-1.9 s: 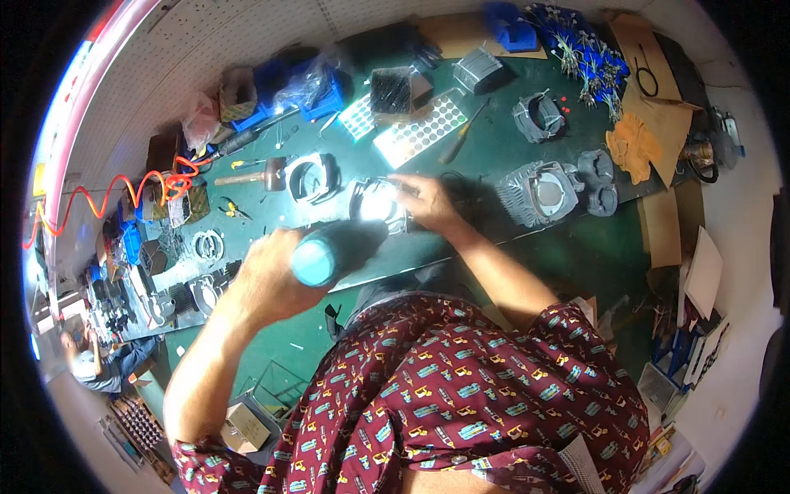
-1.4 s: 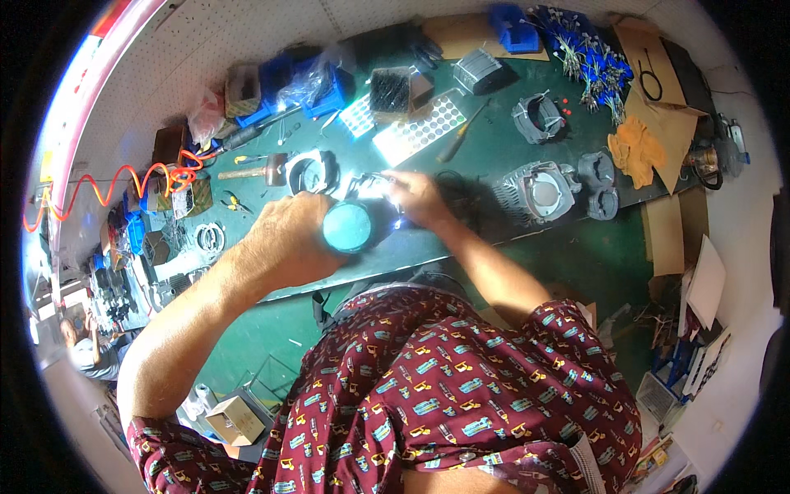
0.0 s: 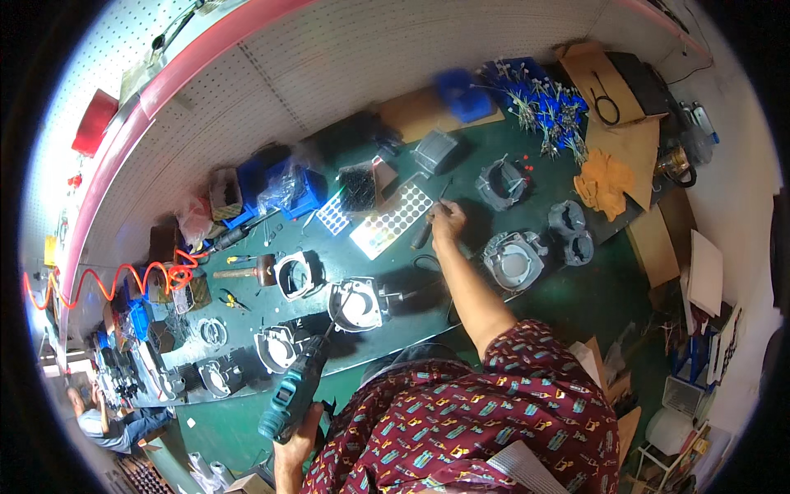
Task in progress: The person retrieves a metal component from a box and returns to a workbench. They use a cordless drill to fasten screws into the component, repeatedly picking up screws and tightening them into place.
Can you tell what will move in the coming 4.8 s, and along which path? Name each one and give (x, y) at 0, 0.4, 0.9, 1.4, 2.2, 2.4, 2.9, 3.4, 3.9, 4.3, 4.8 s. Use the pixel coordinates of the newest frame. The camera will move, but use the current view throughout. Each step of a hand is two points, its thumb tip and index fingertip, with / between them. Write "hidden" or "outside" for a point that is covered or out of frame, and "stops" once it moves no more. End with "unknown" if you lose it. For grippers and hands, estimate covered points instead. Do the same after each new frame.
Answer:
teal cordless drill: (294, 398) (298, 374) (301, 389) (303, 403) (286, 399) (286, 397) (272, 405) (276, 382) (274, 375) (287, 378) (292, 383)
small black screw: hidden (403, 251) (389, 274) (381, 284) (373, 282) (372, 281) (371, 308) hidden hidden hidden hidden
left hand: (318, 409)/(313, 399) (326, 389)/(319, 374) (330, 401)/(322, 382) (325, 407)/(319, 404) (314, 410)/(306, 394) (315, 411)/(305, 393) (295, 418)/(287, 406) (293, 401)/(288, 386) (293, 396)/(291, 377) (298, 400)/(289, 387) (297, 403)/(293, 386)
right hand: (434, 203)/(438, 200) (413, 250)/(404, 240) (400, 269)/(390, 264) (393, 276)/(378, 279) (384, 284)/(378, 276) (381, 285)/(375, 279) (381, 306)/(375, 304) (363, 318)/(349, 317) (365, 317)/(349, 313) (361, 296)/(350, 276) (360, 292)/(351, 282)

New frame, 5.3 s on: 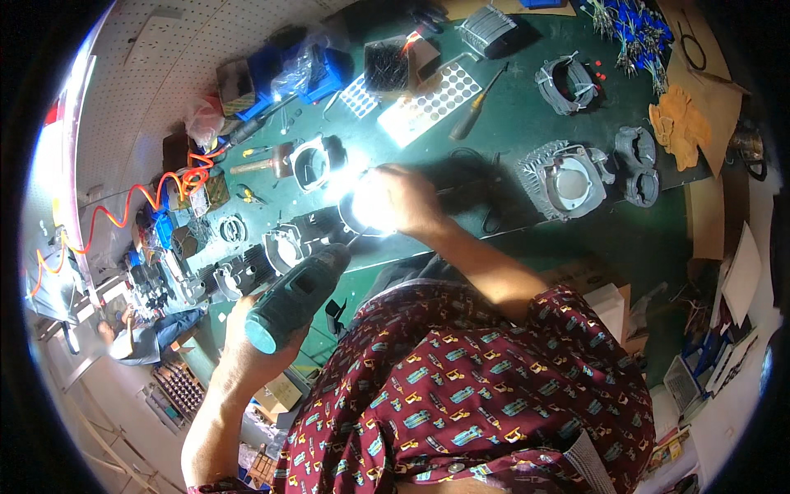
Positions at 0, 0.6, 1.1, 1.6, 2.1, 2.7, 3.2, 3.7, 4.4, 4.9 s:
teal cordless drill: (294, 300) (277, 297) (273, 297) (275, 297) (262, 283) (260, 265) (259, 259) (276, 258) (286, 265) (258, 312)
finned metal housing with round reflector: (372, 204) (362, 200) (361, 201) (359, 202) (355, 199) (346, 192) (350, 187) (370, 182) (379, 185) (438, 164)
left hand: (305, 325)/(299, 300) (293, 325)/(289, 299) (290, 323)/(285, 299) (291, 322)/(288, 294) (277, 309)/(268, 278) (279, 295)/(277, 266) (277, 290)/(273, 258) (289, 292)/(291, 262) (302, 299)/(302, 268) (287, 327)/(268, 303)
right hand: (380, 188)/(370, 175) (368, 198)/(361, 173) (366, 198)/(359, 176) (366, 197)/(360, 174) (357, 192)/(358, 178) (350, 184)/(352, 174) (356, 180)/(357, 170) (371, 194)/(356, 187) (375, 210)/(376, 210) (383, 120)/(378, 109)

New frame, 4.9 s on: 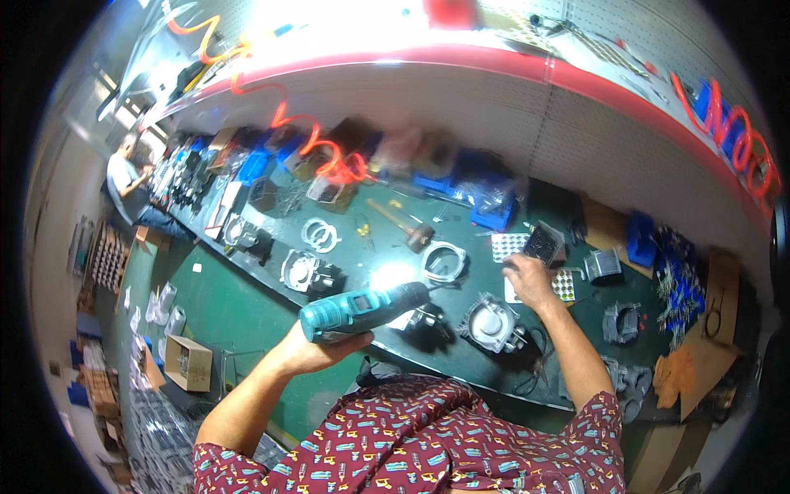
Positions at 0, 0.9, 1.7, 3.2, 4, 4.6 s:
teal cordless drill: (358, 310) (226, 283) (207, 272) (205, 240) (204, 254) (200, 258)
left hand: (371, 340)/(373, 312) (234, 293)/(232, 283) (212, 275)/(214, 271) (207, 245)/(210, 247) (206, 258)/(210, 256) (203, 262)/(206, 260)
right hand: (506, 271)/(506, 262) (346, 221)/(349, 214) (314, 160)/(315, 161) (290, 174)/(296, 170) (290, 188)/(297, 187) (276, 174)/(278, 176)

